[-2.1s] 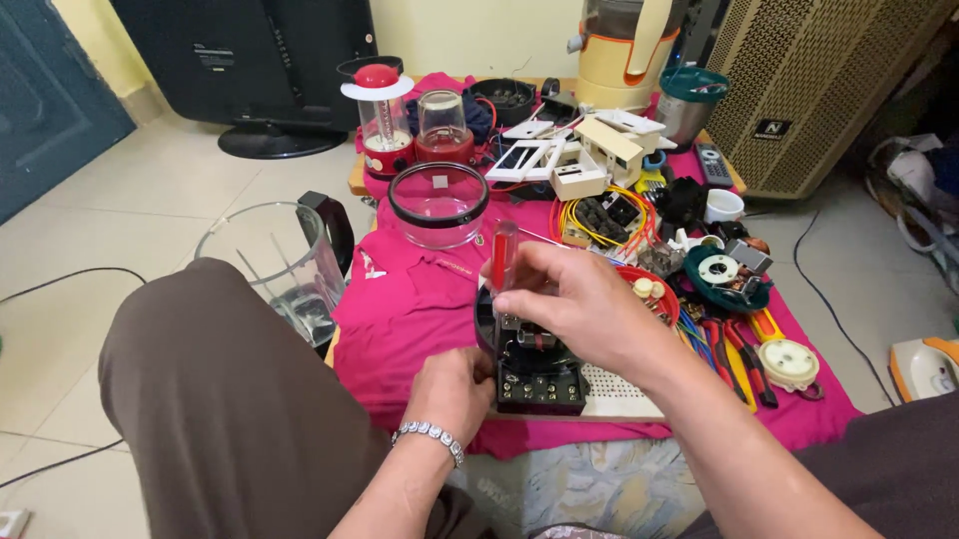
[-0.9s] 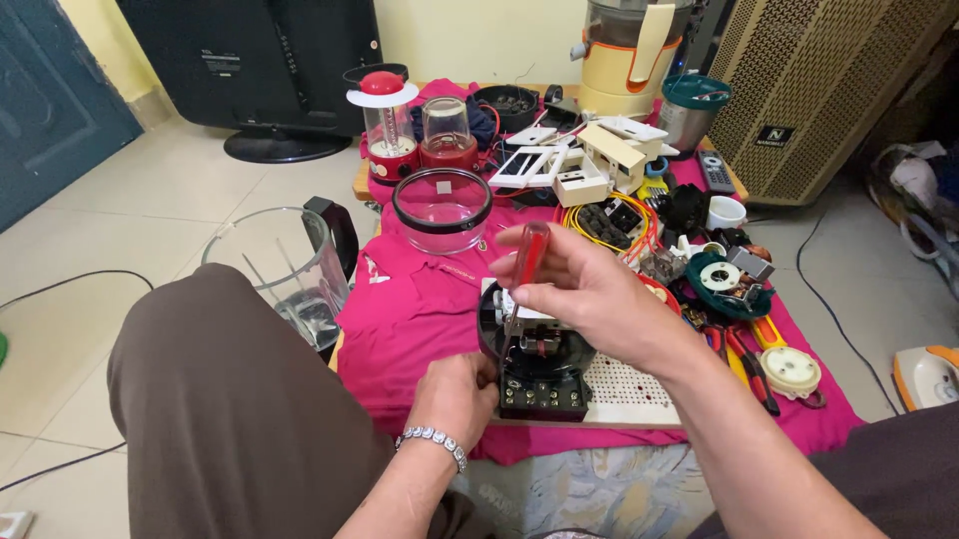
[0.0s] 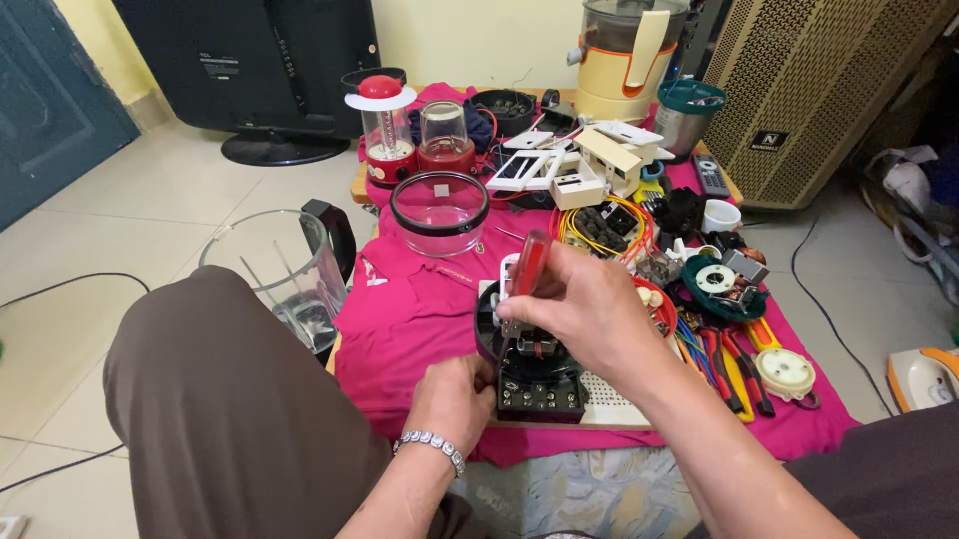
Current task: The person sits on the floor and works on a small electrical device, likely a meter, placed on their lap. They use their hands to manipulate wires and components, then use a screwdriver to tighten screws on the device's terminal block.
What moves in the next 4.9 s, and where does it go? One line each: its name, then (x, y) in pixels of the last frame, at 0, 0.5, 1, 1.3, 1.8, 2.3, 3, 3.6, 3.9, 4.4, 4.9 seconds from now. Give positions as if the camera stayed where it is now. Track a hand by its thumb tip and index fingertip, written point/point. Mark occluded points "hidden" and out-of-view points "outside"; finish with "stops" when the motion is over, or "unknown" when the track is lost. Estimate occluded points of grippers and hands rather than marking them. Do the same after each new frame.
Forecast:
red-handled screwdriver: (517, 296) (520, 297) (509, 300) (513, 297) (499, 296) (489, 303) (486, 293) (497, 291) (483, 290) (495, 293) (489, 288)
right hand: (508, 315)/(518, 292) (514, 312)/(498, 278) (511, 316)/(493, 289) (499, 310)/(515, 295) (466, 243)/(449, 212) (450, 229)/(439, 227) (447, 238)/(425, 201) (467, 201)/(446, 205) (443, 233)/(414, 223) (461, 215)/(459, 264) (452, 215)/(425, 251)

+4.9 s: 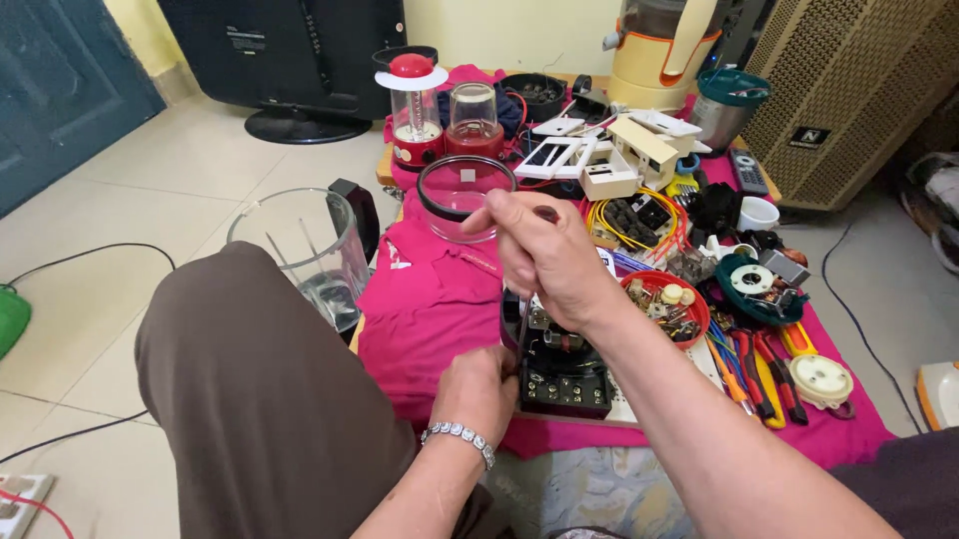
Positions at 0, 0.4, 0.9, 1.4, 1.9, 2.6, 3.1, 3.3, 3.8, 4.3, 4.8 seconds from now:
red-handled screwdriver: (532, 273) (548, 277) (559, 290) (581, 268) (755, 280) (731, 298) (716, 300) (686, 302) (681, 293) (651, 282) (653, 290)
left hand: (502, 385)/(509, 371) (503, 387)/(514, 377) (499, 385)/(508, 372) (516, 367)/(514, 359) (508, 376)/(508, 371) (507, 384)/(503, 390) (507, 385)/(505, 390) (507, 384)/(505, 390) (613, 376)/(617, 353) (624, 358)/(624, 352) (629, 367)/(628, 355)
right hand: (499, 196)/(468, 233) (528, 186)/(499, 225) (549, 197)/(527, 229) (575, 217)/(567, 184) (778, 237)/(755, 254) (730, 262)/(721, 272) (703, 270)/(698, 280) (661, 285)/(665, 297) (646, 268)/(672, 290) (655, 303)/(645, 296) (637, 324)/(638, 319)

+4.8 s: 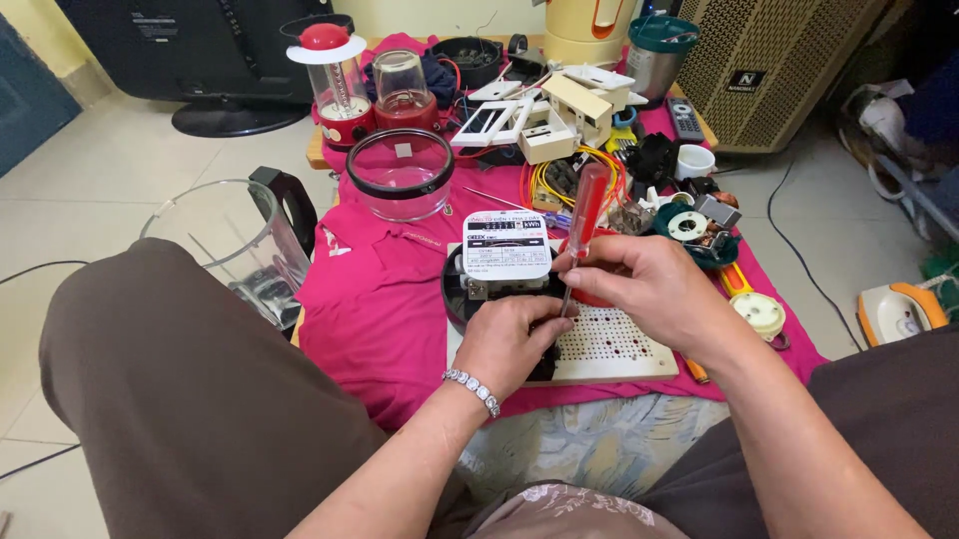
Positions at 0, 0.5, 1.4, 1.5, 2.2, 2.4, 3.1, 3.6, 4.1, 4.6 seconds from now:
right hand: (564, 283)/(566, 278) (565, 294)/(577, 293) (578, 258)/(553, 203) (575, 255)/(549, 220) (573, 277)/(563, 232) (572, 276)/(577, 258) (574, 275)/(553, 248) (565, 277)/(555, 244) (571, 277)/(542, 242) (571, 281)/(553, 259)

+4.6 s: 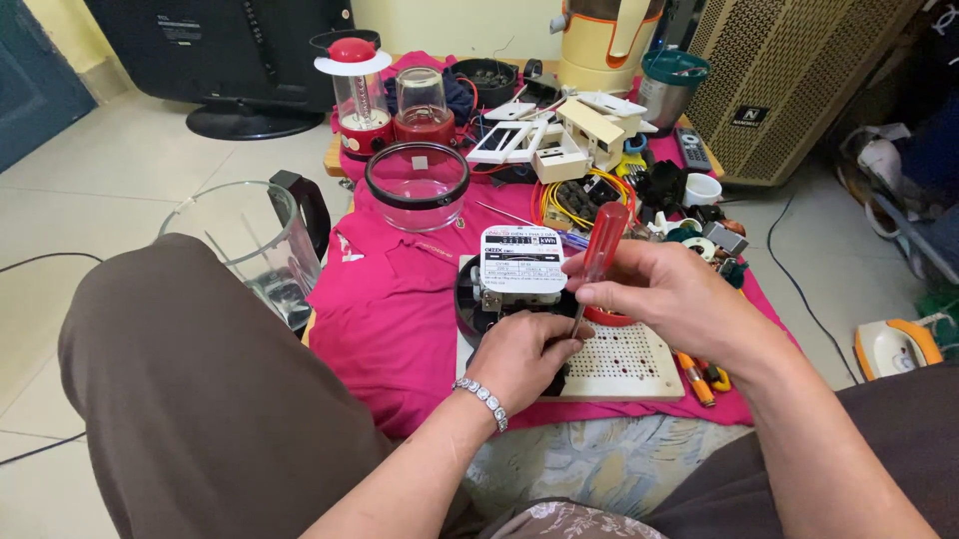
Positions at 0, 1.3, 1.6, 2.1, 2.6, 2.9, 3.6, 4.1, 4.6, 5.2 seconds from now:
right hand: (586, 296)/(568, 274) (570, 216)/(556, 169) (586, 167)/(557, 192) (570, 195)/(548, 215) (560, 213)/(533, 212) (541, 193)/(535, 199) (531, 243)/(516, 192) (552, 243)/(528, 195) (556, 236)/(541, 185) (565, 274)/(537, 241)

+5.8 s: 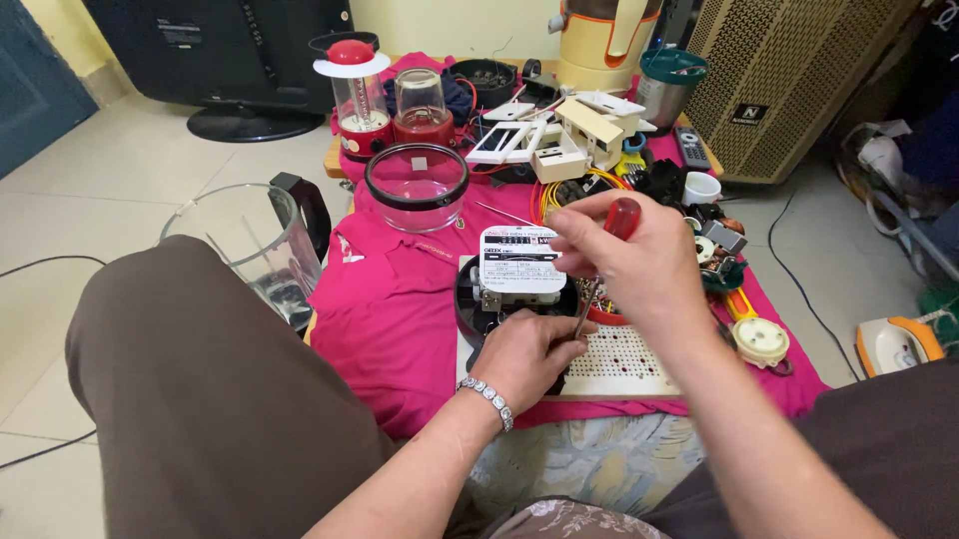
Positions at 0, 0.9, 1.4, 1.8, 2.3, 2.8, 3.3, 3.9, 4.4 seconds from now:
red-handled screwdriver: (604, 265) (604, 263) (594, 261) (590, 264) (592, 270) (587, 274) (586, 279) (599, 273) (596, 273)
right hand: (563, 221)/(563, 218) (593, 275)/(570, 248) (585, 274)/(578, 246) (591, 285)/(579, 265) (580, 295)/(580, 277) (576, 295)/(574, 281) (593, 292)/(569, 263) (597, 292)/(590, 271) (589, 290)/(601, 277)

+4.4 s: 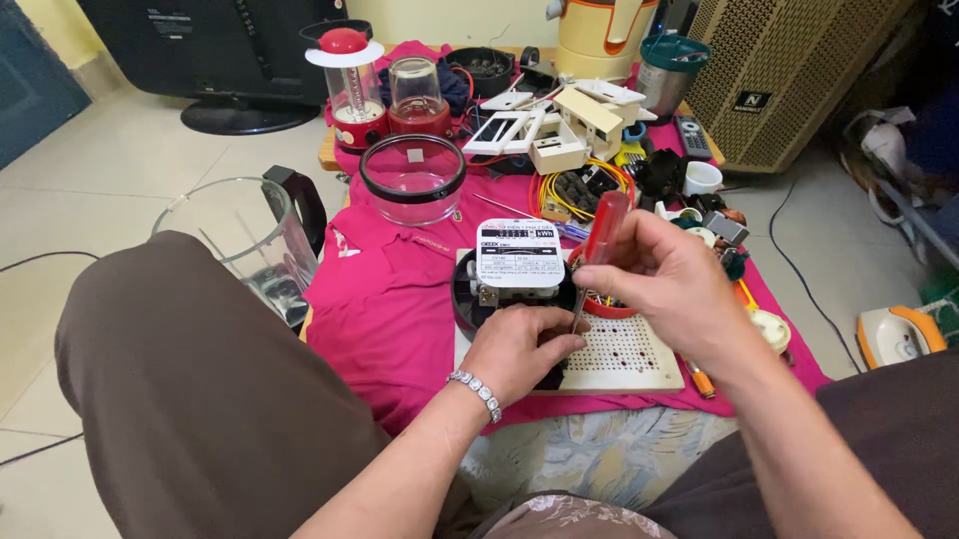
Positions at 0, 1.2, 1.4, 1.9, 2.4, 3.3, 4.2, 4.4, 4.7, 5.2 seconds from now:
red-handled screwdriver: (593, 262) (581, 261) (581, 261) (583, 261) (600, 250) (665, 272) (649, 273) stops
left hand: (575, 345)/(577, 333) (572, 338)/(577, 332) (570, 339)/(575, 330) (573, 338)/(576, 331) (569, 333)/(576, 310) (442, 277)/(436, 282) (459, 288)/(455, 294) (462, 287)/(455, 307) (465, 295)/(459, 304) (453, 301)/(454, 312)
right hand: (586, 279)/(598, 266) (568, 280)/(562, 255) (563, 280)/(568, 261) (564, 278)/(571, 258) (588, 265)/(584, 238) (677, 300)/(672, 284) (659, 305)/(655, 291) (656, 299)/(653, 295) (640, 294)/(655, 294) (649, 302)/(657, 298)

